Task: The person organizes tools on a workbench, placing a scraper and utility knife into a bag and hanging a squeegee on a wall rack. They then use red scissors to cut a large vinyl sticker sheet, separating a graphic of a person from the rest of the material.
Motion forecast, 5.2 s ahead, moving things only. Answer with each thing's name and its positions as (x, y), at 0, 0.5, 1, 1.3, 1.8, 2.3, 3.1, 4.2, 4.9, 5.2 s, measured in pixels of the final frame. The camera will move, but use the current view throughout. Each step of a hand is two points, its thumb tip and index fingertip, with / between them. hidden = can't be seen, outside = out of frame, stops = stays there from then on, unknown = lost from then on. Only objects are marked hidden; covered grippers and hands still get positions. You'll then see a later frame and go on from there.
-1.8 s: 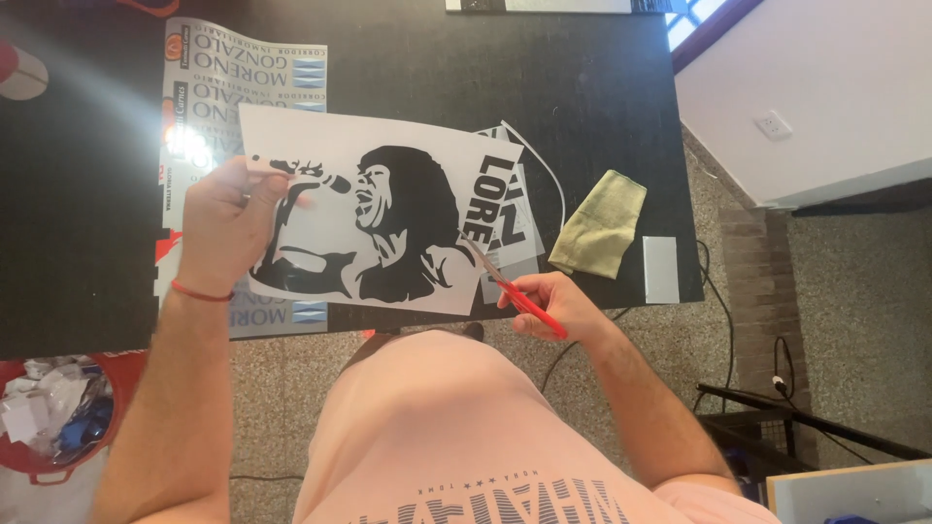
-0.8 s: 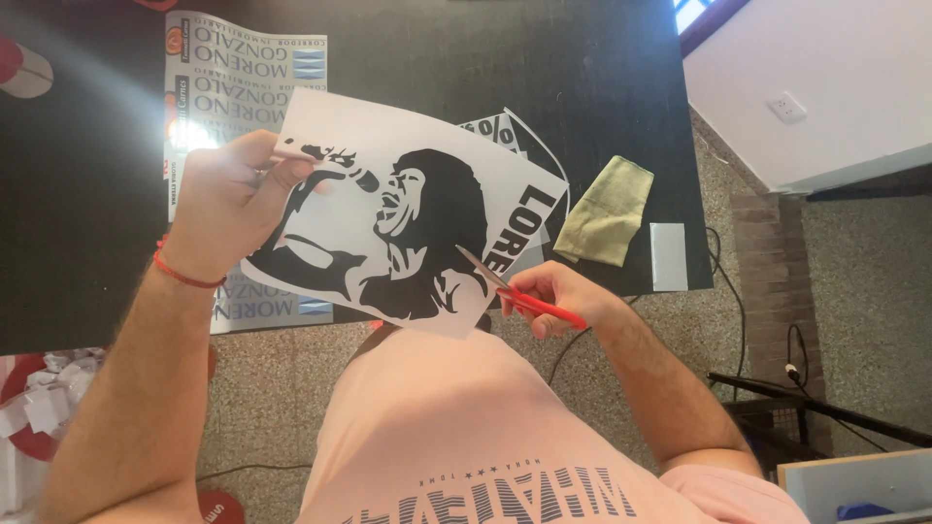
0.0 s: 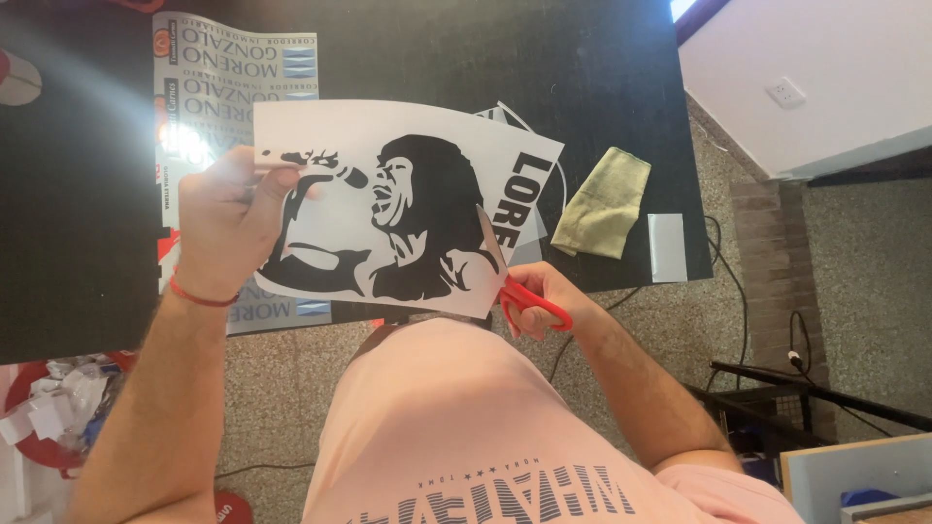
vinyl sheet with singer graphic: (390, 208) (390, 209) (382, 210) (383, 204) (387, 202) (395, 204) (389, 208) (404, 260) (385, 231) (388, 228)
red-handled scissors: (508, 284) (500, 286) (496, 282) (499, 282) (512, 287) (507, 292) (503, 288) (472, 249) (489, 230) (484, 256)
left hand: (298, 160)/(292, 179) (306, 162)/(296, 182) (295, 152)/(296, 157) (286, 157)/(291, 170) (283, 197)/(285, 210) (300, 217)/(305, 201) (301, 216)/(303, 207) (351, 248)/(355, 253) (329, 213)/(334, 219) (330, 208)/(334, 213)
right hand: (524, 327)/(497, 308) (510, 324)/(490, 310) (517, 318)/(494, 309) (510, 314)/(502, 311) (480, 308)/(488, 307) (473, 289)/(491, 295) (466, 290)/(482, 295) (455, 272)/(454, 264) (474, 242)/(472, 241) (476, 280)/(477, 277)

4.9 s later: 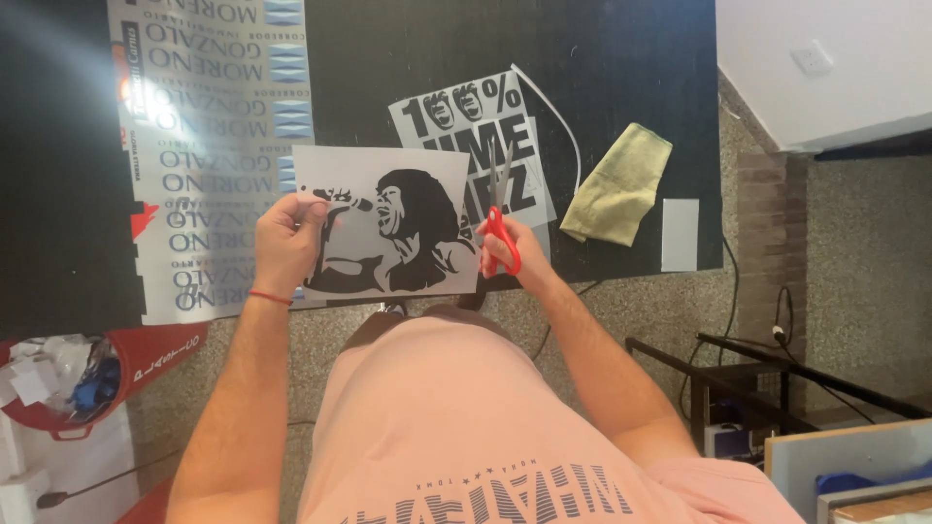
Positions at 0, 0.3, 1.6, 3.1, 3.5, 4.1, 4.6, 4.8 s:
vinyl sheet with singer graphic: (384, 221) (391, 225) (455, 236) (511, 171) (527, 153) (493, 191) (465, 212) (454, 215)
red-handled scissors: (497, 223) (490, 252) (523, 255) (576, 254) (575, 260) (556, 257) (531, 234) (529, 226)
left hand: (322, 201)/(328, 207) (324, 197)/(328, 202) (381, 186)/(383, 179) (418, 128)/(409, 151) (420, 112)/(403, 133) (404, 125)/(401, 129) (385, 155)/(385, 161) (390, 169)/(392, 173)
right hand: (481, 237)/(477, 232) (482, 279)/(481, 272) (502, 283)/(511, 282) (545, 275)/(551, 265) (543, 291)/(550, 282) (533, 295)/(539, 276) (508, 271)/(510, 251) (514, 257)/(507, 239)

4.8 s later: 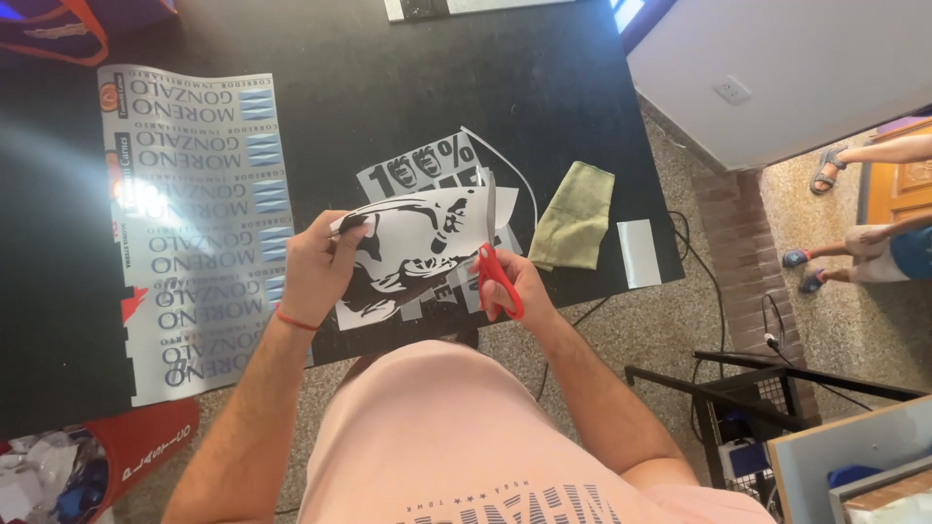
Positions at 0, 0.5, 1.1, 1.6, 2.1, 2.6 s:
vinyl sheet with singer graphic: (408, 247) (375, 251) (338, 246) (344, 249) stops
red-handled scissors: (489, 258) (450, 248) (484, 248) (485, 250) (478, 249) (458, 264)
left hand: (356, 224)/(359, 227) (341, 233)/(340, 236) (338, 289)/(334, 286) (341, 299)/(341, 302) (342, 294)/(352, 313) (239, 252)/(269, 212)
right hand: (480, 287)/(473, 273) (435, 265)/(439, 268) (484, 277)/(497, 248) (490, 275)/(501, 241) (489, 275)/(488, 249) (518, 212)/(489, 181)

